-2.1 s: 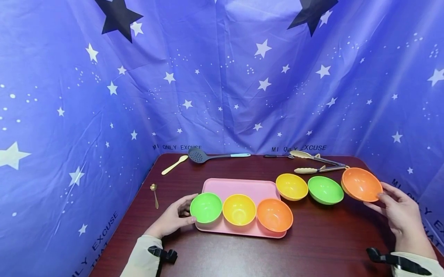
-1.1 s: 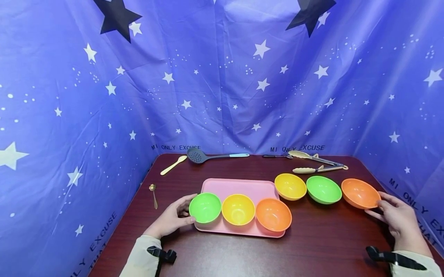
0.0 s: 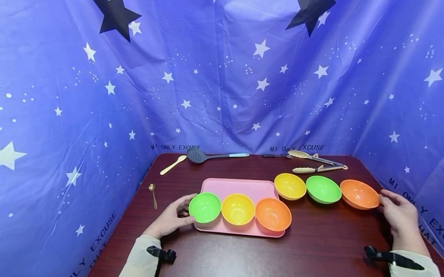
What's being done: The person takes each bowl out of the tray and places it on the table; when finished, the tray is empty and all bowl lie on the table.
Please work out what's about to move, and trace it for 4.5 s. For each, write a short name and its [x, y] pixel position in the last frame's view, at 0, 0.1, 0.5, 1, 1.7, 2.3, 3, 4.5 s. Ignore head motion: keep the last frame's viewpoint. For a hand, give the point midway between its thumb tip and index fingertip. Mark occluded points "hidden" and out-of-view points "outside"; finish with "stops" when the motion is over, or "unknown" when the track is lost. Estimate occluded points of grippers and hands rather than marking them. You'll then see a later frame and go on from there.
right hand: [384, 193] [387, 192] [385, 187] [360, 178] [329, 179] [307, 186] [289, 199] [291, 203]

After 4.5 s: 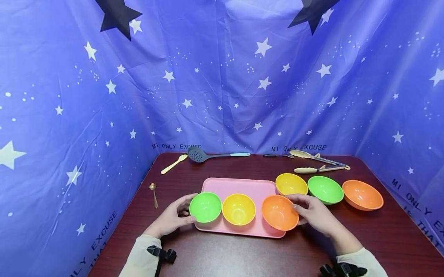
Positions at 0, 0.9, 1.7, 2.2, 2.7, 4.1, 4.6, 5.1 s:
orange plastic bowl: [280, 213] [299, 217] stops
right hand: [292, 203] [312, 206] [314, 209] [314, 209] [315, 208] [299, 190] [274, 190] [257, 195]

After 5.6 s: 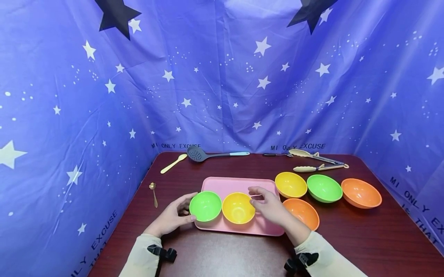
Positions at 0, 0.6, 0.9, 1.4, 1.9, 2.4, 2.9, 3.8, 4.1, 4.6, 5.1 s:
yellow plastic bowl: [239, 209] [239, 209] [239, 209] [239, 209] [239, 209] [241, 205] [252, 199] [291, 195] [303, 194] [318, 195] [337, 205]
right hand: [253, 197] [252, 198] [252, 200] [253, 200] [253, 199] [255, 195] [266, 190] [307, 187] [319, 188] [336, 190] [355, 200]

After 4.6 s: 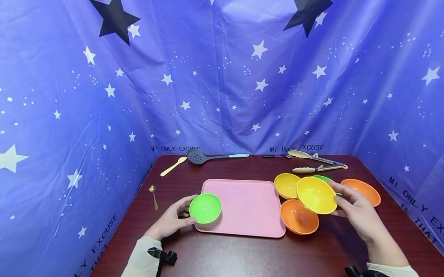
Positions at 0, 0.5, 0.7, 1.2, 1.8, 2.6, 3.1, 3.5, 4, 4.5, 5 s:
yellow plastic bowl: [317, 195] [335, 205] [339, 208] [342, 214] [341, 216] [340, 218] stops
right hand: [334, 190] [354, 200] [358, 204] [361, 211] [359, 212] [356, 214] [354, 216] [354, 216] [354, 215] [359, 206] [338, 194]

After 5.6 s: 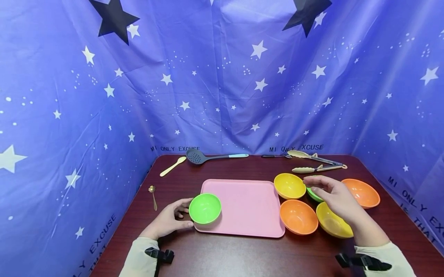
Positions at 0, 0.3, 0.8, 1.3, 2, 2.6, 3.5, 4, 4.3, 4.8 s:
left hand: [196, 212] [196, 213] [197, 216] [197, 217] [198, 219] stops
right hand: [312, 184] [298, 185] [274, 186] [259, 190] [244, 193] [237, 195] [226, 197] [219, 197] stops

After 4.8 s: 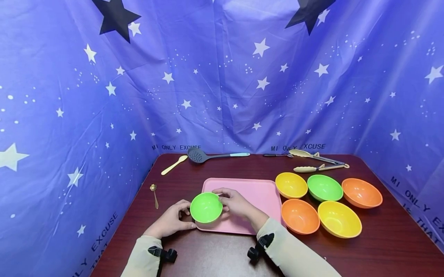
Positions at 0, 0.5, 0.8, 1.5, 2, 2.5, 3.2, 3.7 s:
green plastic bowl: [206, 208] [209, 206] [214, 203] [225, 203] [242, 202] [267, 198] [311, 192] [345, 196]
right hand: [218, 198] [220, 196] [225, 192] [238, 193] [255, 191] [282, 188] [327, 186] [364, 191]

